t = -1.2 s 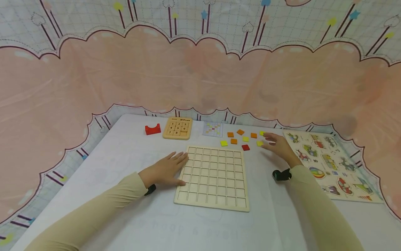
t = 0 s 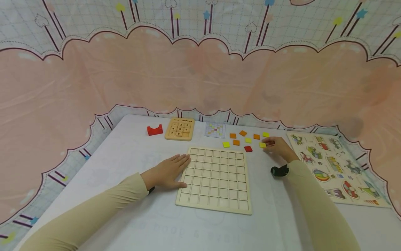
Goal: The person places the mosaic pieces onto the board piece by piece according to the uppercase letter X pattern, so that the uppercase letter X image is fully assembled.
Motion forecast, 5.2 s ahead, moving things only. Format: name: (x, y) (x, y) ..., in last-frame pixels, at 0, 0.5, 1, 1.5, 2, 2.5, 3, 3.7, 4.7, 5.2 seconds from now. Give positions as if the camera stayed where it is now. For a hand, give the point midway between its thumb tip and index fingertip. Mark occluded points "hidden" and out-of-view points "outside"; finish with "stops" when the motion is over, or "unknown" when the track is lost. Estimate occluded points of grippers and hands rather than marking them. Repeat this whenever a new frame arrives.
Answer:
yellow square tile: (263, 145) (261, 146) (262, 147) (259, 146) (252, 145) (232, 146) (215, 147) (201, 155) (200, 158) (200, 158)
right hand: (258, 146) (258, 147) (259, 148) (256, 148) (248, 147) (228, 148) (211, 150) (197, 157) (201, 156) (221, 143)

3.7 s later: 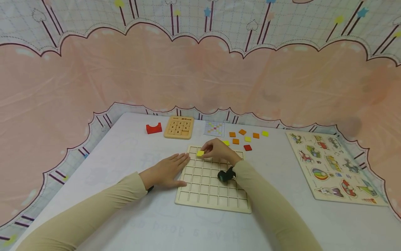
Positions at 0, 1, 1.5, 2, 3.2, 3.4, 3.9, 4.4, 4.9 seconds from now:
yellow square tile: (227, 142) (226, 143) (225, 144) (222, 144) (215, 142) (215, 143) (212, 154) (208, 162) (207, 164)
right hand: (197, 155) (201, 154) (221, 141) (219, 144) (212, 143) (212, 145) (209, 156) (205, 164) (204, 165)

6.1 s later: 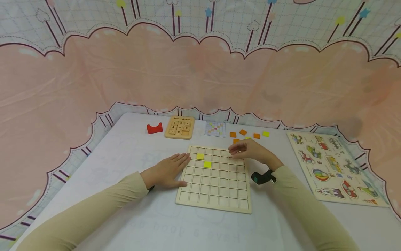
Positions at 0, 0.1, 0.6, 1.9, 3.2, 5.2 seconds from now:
red square tile: (249, 148) (249, 148) (249, 148) (250, 150) (256, 151) (216, 171)
right hand: (226, 154) (232, 152) (249, 148) (247, 151) (252, 153) (213, 173)

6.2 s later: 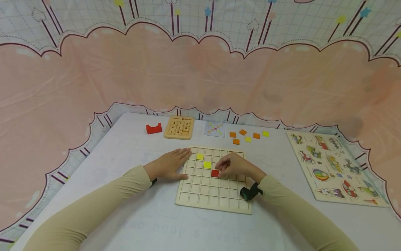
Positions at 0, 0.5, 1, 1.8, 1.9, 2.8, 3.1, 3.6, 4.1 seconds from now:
orange square tile: (236, 142) (236, 142) (236, 142) (235, 141) (236, 143) (247, 149) stops
right hand: (213, 173) (223, 163) (241, 149) (231, 141) (231, 142) (244, 148) (244, 149) stops

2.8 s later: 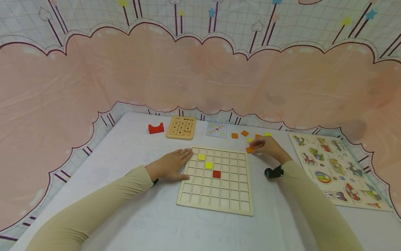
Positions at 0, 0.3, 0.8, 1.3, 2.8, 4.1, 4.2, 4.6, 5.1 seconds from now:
orange square tile: (249, 150) (250, 150) (250, 150) (249, 151) (226, 167) stops
right hand: (246, 149) (246, 150) (247, 152) (245, 152) (223, 168) (225, 164) (228, 162) (241, 150) (252, 137)

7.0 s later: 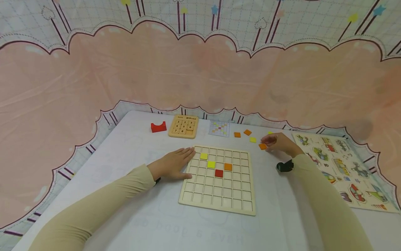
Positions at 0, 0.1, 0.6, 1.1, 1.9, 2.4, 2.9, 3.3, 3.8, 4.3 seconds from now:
orange square tile: (263, 146) (263, 146) (264, 147) (263, 149) (242, 158) (237, 160) stops
right hand: (258, 146) (259, 146) (259, 147) (260, 150) (238, 159) (234, 161) (233, 161) (233, 161) (234, 159) (237, 155)

